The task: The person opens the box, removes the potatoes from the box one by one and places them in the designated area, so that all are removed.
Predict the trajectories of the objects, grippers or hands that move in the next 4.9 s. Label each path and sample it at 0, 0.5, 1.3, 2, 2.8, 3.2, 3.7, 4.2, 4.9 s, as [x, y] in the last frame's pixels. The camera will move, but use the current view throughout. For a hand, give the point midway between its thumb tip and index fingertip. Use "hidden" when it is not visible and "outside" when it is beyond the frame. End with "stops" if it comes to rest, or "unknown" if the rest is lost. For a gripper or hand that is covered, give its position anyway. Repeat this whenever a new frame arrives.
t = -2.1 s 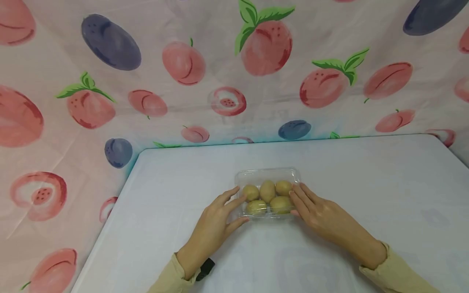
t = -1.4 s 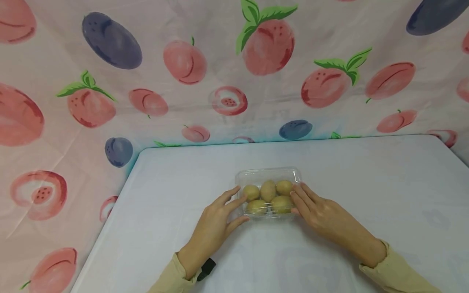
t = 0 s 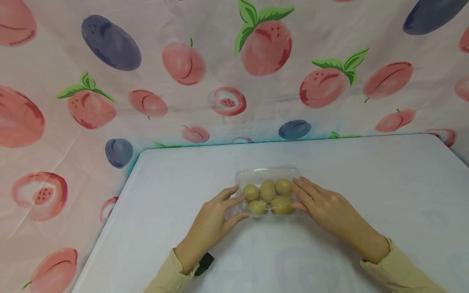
clear plastic clamshell box: [268, 193] [269, 192] [268, 192] [269, 192] [270, 191] [269, 191] [269, 190] [269, 187] [269, 182]
left hand: [248, 205] [248, 204] [246, 202] [244, 195] [241, 184] [239, 177] [238, 169] [237, 166] [236, 164]
right hand: [293, 194] [292, 193] [294, 194] [301, 191] [305, 183] [303, 176] [303, 168] [303, 163] [300, 156]

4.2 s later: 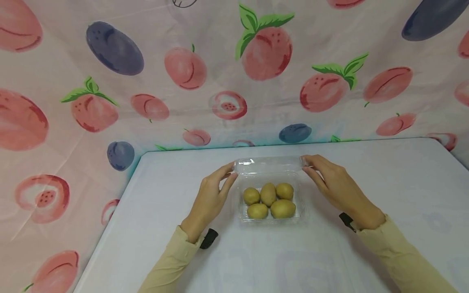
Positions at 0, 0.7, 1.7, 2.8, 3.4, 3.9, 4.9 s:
left hand: [238, 169] [236, 168] [235, 175] [239, 188] [241, 192] stops
right hand: [304, 166] [300, 160] [296, 169] [289, 183] [287, 187] [285, 189] [285, 194]

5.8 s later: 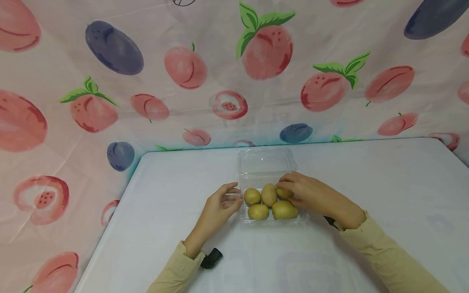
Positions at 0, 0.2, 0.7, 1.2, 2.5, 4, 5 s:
small round yellow potato: [285, 191] [285, 191] [288, 186] [292, 182] [312, 173] [324, 172] [329, 171]
right hand: [285, 194] [286, 193] [288, 189] [292, 185] [311, 176] [323, 173] [329, 172]

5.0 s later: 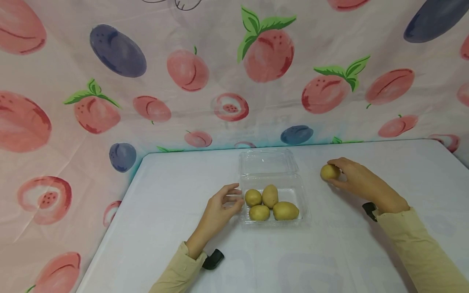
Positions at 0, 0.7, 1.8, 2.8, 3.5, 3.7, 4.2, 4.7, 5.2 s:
right hand: [329, 174] [327, 171] [309, 176] [292, 190] [283, 201] [280, 204] [279, 210] stops

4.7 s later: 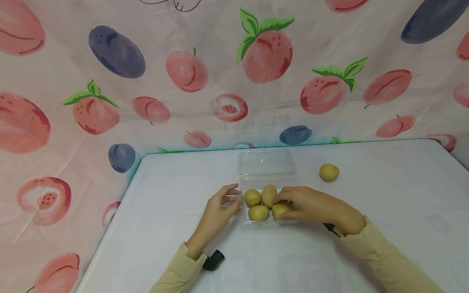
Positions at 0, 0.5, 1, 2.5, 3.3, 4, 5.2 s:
large oval yellow potato: [284, 211] [284, 211] [284, 210] [297, 196] [311, 191] [325, 188] [331, 188]
right hand: [278, 213] [277, 213] [277, 211] [293, 199] [305, 194] [319, 191] [328, 190]

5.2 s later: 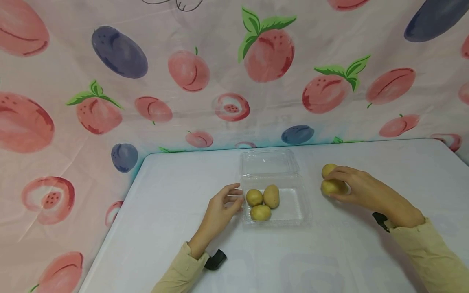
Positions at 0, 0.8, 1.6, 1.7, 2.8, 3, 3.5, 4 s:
right hand: [330, 189] [329, 190] [320, 187] [317, 187] [294, 194] [290, 195] [282, 196] [278, 198]

